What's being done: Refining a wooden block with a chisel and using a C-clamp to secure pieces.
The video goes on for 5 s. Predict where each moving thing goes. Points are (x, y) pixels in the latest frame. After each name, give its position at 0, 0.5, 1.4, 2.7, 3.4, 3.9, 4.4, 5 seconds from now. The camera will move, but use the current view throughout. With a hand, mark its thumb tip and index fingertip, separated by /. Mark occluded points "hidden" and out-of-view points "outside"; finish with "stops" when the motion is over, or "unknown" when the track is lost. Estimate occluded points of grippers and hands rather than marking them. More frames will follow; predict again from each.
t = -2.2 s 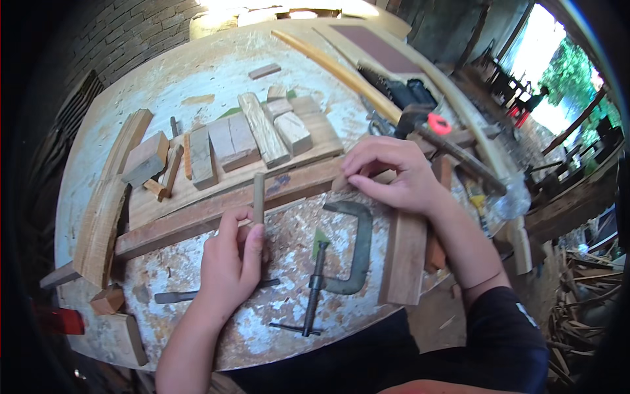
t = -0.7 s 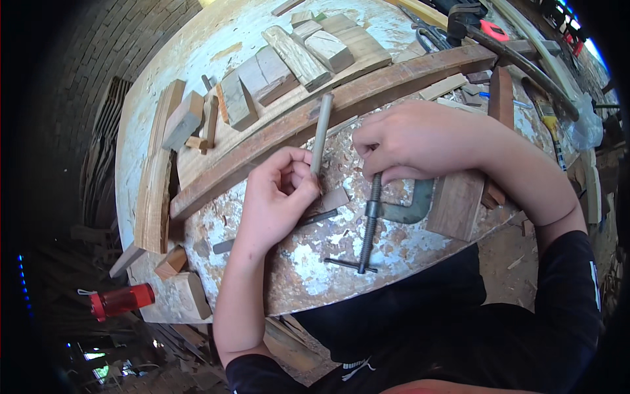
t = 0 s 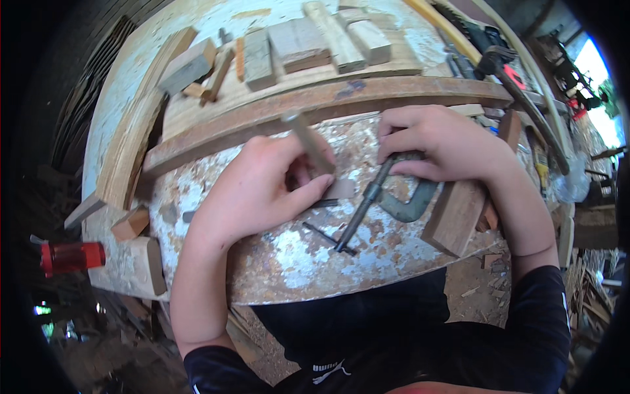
wooden-handled carving chisel: (312, 148) (329, 164) (368, 137) hidden (312, 112) (313, 108) (312, 114) (316, 121)
dented brown wooden block: (455, 217) (460, 194) (477, 169) (362, 118) (376, 92) (369, 121) (368, 133) (358, 128)
left hand: (324, 183)/(324, 166) (329, 186)/(327, 175) (344, 157)/(340, 144) (303, 155)/(306, 135) (317, 135)/(315, 127) (323, 140)/(327, 121) (321, 139)/(330, 124) (318, 141)/(329, 120)
right hand: (399, 172)/(391, 159) (453, 215)/(475, 169) (477, 199)/(489, 149) (374, 200)/(373, 81) (395, 162)/(378, 42) (344, 113)/(366, 49) (376, 135)/(401, 59) (417, 146)/(440, 51)

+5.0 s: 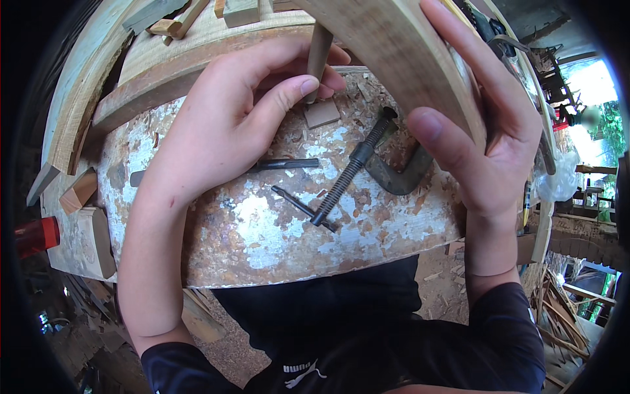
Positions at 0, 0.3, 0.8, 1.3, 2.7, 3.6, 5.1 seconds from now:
wooden-handled carving chisel: (318, 57) (334, 47) (340, 57) (347, 62) (315, 56) (304, 108) (258, 49)
dented brown wooden block: (404, 54) (492, 44) (538, 54) (520, 51) (407, 24) (407, 106) (395, 108)
left hand: (319, 80)/(333, 61) (321, 78)/(341, 68) (316, 89)/(336, 78) (318, 90)/(334, 85) (311, 90)/(327, 80) (291, 120)/(299, 102) (258, 68)/(254, 53)
right hand: (456, 103)/(488, 16) (524, 104)/(523, 14) (570, 124)/(533, 44) (553, 104)/(529, 30) (462, 97)/(458, 18) (447, 169)/(435, 107) (431, 148)/(419, 100)

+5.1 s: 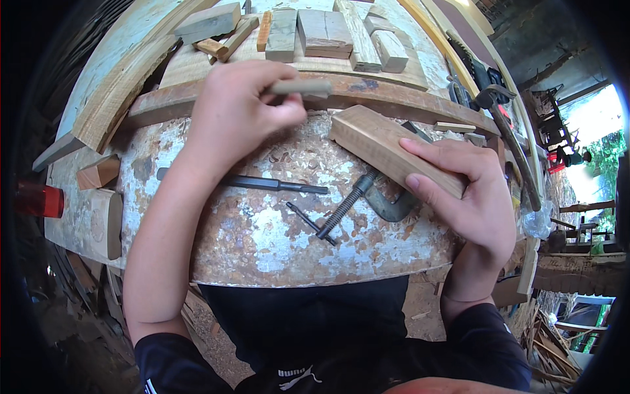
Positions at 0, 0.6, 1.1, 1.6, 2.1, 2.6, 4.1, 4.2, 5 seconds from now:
wooden-handled carving chisel: (291, 87) (275, 79) (275, 82) (280, 92) (283, 97) (286, 99) (301, 90) (319, 86) (457, 118)
dented brown wooden block: (394, 150) (400, 105) (397, 96) (424, 96) (415, 96) (413, 89) (455, 93) (444, 83) (444, 76)
left hand: (289, 103)/(288, 89) (280, 92)/(259, 88) (275, 86)/(264, 82) (281, 98)/(283, 89) (288, 94)/(290, 90) (293, 95)/(291, 90) (298, 72)/(326, 88) (319, 88)/(338, 88) (330, 121)/(323, 140)
right hand: (420, 183)/(413, 144) (471, 106)/(406, 101) (460, 102)/(399, 90) (432, 136)/(413, 79) (415, 138)/(406, 84) (438, 142)/(410, 82) (459, 104)/(483, 79) (442, 106)/(465, 80) (469, 108)/(465, 95)

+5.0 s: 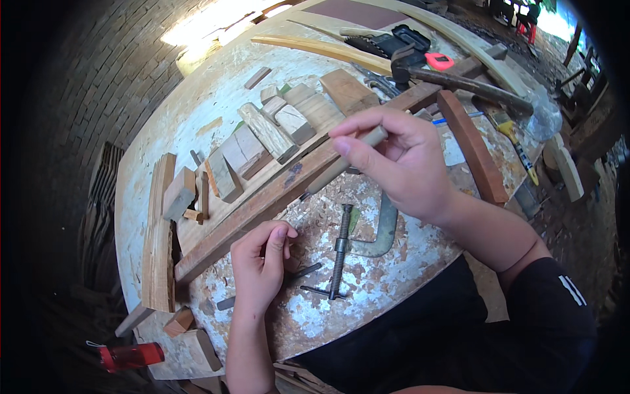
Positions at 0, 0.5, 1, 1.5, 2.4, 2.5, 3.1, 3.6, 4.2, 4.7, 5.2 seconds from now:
wooden-handled carving chisel: (340, 165) (341, 190) (341, 229) (346, 232) (338, 239) (339, 240) (341, 239) (343, 238) (322, 248) (323, 251) (317, 269)
narrow grey-green wooden block: (224, 175) (224, 175) (224, 175) (224, 175) (224, 175) (223, 175) (211, 210) (213, 205) (217, 206) (209, 214) (200, 223)
wide pale block with dark line: (247, 152) (247, 152) (247, 152) (247, 152) (247, 152) (247, 152) (247, 152) (247, 152) (247, 152) (240, 157) (300, 329)
left hand: (283, 225)/(292, 235) (254, 217)/(275, 227) (194, 222)/(179, 221) (179, 228)/(159, 216) (233, 201)/(216, 197) (239, 194)/(217, 198) (171, 220)/(184, 215) (177, 215)/(183, 204) (233, 197)/(204, 173) (253, 181)/(214, 146) (320, 347)/(262, 321)
right hand: (341, 149)/(334, 137) (326, 210)/(353, 195) (330, 242)/(353, 226) (334, 245)/(351, 237) (329, 253)/(340, 240) (328, 253)/(339, 240) (332, 253)/(344, 239) (331, 251)/(346, 239) (326, 259)/(334, 240) (326, 262)/(332, 243) (324, 282)/(325, 262)

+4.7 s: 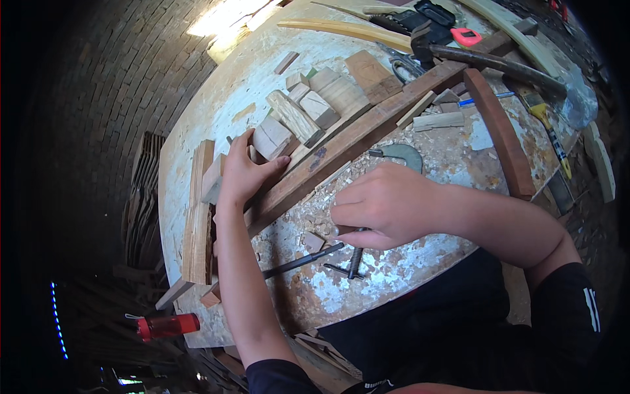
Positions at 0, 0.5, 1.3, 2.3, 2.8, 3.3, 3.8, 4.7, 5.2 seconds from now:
wooden-handled carving chisel: (345, 230) (336, 247) (327, 225) (326, 234) stops
metal C-clamp: (400, 157) (400, 157) (400, 157) (427, 209) (487, 205) (468, 299) (449, 316) (436, 313) (443, 315)
wide pale block with dark line: (274, 140) (323, 303) (335, 293) (338, 299) (338, 299) (328, 303) stops
left hand: (286, 163)/(249, 131) (340, 322)/(289, 292) (353, 317)/(304, 276) (352, 310)/(317, 286) (364, 303)/(314, 282) (432, 354)/(439, 338) (419, 340)/(414, 334) (379, 340)/(377, 321) (380, 336)/(366, 324)
right hand: (345, 241)/(353, 223) (340, 260)/(342, 241) (345, 210)/(340, 205) (418, 270)/(400, 235) (466, 248)/(459, 248) (431, 364)/(429, 354) (394, 331)/(393, 314) (387, 327)/(399, 323) (400, 323)/(410, 321)

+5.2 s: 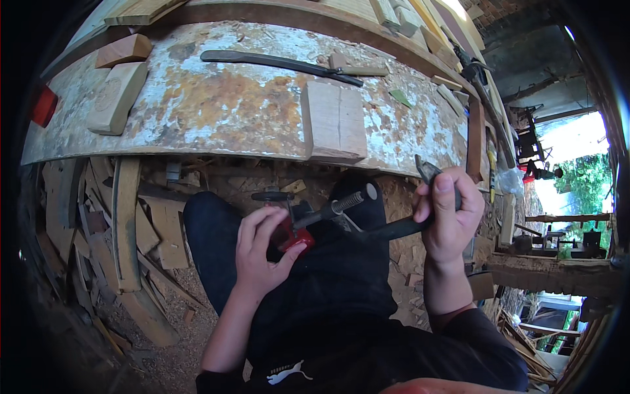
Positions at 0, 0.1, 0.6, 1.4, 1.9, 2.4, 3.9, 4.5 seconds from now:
metal C-clamp: (389, 231) (388, 236) (392, 236) (387, 232) (388, 236) (382, 229) (376, 168) (354, 175)
left hand: (291, 234)/(281, 211) (295, 237)/(290, 219) (300, 246)/(293, 235) (286, 234)/(300, 222) (293, 236)/(287, 214) (297, 241)/(283, 212) (290, 183)/(301, 175) (275, 200)/(262, 183)
right hand: (439, 176)/(423, 191) (439, 177)/(422, 191) (448, 169)/(427, 186) (448, 167)/(424, 183) (450, 171)/(425, 186) (421, 174)/(406, 187) (370, 157)/(381, 159) (350, 168)/(359, 170)

